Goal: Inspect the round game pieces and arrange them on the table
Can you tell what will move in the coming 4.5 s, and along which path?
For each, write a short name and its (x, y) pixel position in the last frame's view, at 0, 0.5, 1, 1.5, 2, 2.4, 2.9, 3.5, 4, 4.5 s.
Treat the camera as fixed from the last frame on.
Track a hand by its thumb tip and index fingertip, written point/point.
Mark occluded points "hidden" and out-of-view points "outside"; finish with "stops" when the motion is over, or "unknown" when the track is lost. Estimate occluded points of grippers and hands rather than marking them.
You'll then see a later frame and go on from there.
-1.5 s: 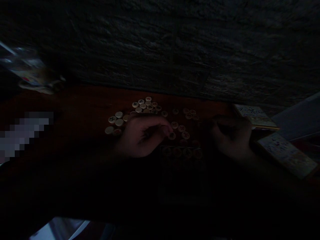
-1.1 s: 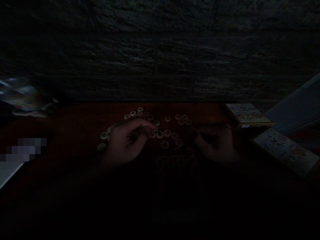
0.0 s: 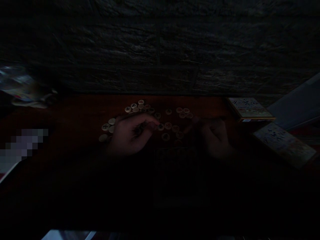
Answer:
round wooden Chinese chess piece: (161, 127) (161, 127) (161, 127) (161, 127) (161, 128) (160, 127) (162, 125) (160, 121) (185, 119) (179, 122)
left hand: (152, 124)/(158, 124) (152, 122)/(157, 123) (152, 122)/(157, 123) (155, 126)/(160, 122) (161, 133)/(166, 127) (161, 130)/(167, 126) (162, 128)/(167, 125) (162, 120)/(168, 115) (185, 122)/(184, 119) (181, 122)/(182, 116)
right hand: (192, 118)/(188, 136) (191, 118)/(187, 139) (192, 117)/(188, 137) (198, 111)/(189, 117) (197, 112)/(189, 121) (197, 114)/(187, 119) (196, 115)/(186, 123) (193, 116)/(182, 123) (181, 119)/(180, 121) (182, 120)/(180, 125)

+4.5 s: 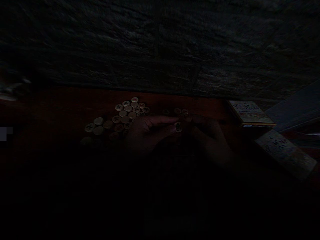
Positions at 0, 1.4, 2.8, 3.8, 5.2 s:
left hand: (181, 126)/(182, 119) (181, 131)/(181, 122) (181, 133)/(181, 121) (184, 137)/(186, 126) (182, 137)/(184, 126)
right hand: (182, 124)/(179, 130) (173, 137)/(175, 132) (176, 131)/(172, 129) (175, 128)/(180, 136) (174, 132)/(178, 133)

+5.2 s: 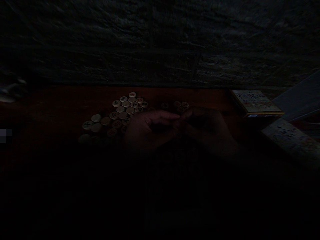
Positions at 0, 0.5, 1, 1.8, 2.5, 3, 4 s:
left hand: (182, 130)/(183, 119) (176, 122)/(179, 120) (180, 127)/(179, 114) (182, 126)/(182, 115) (179, 117)/(175, 115) (178, 115)/(177, 116) (186, 117)/(185, 117)
right hand: (173, 125)/(177, 127) (172, 127)/(176, 128) (174, 124)/(173, 123) (174, 121)/(175, 125) (174, 130)/(177, 118) (175, 130)/(178, 117) (175, 131)/(175, 114)

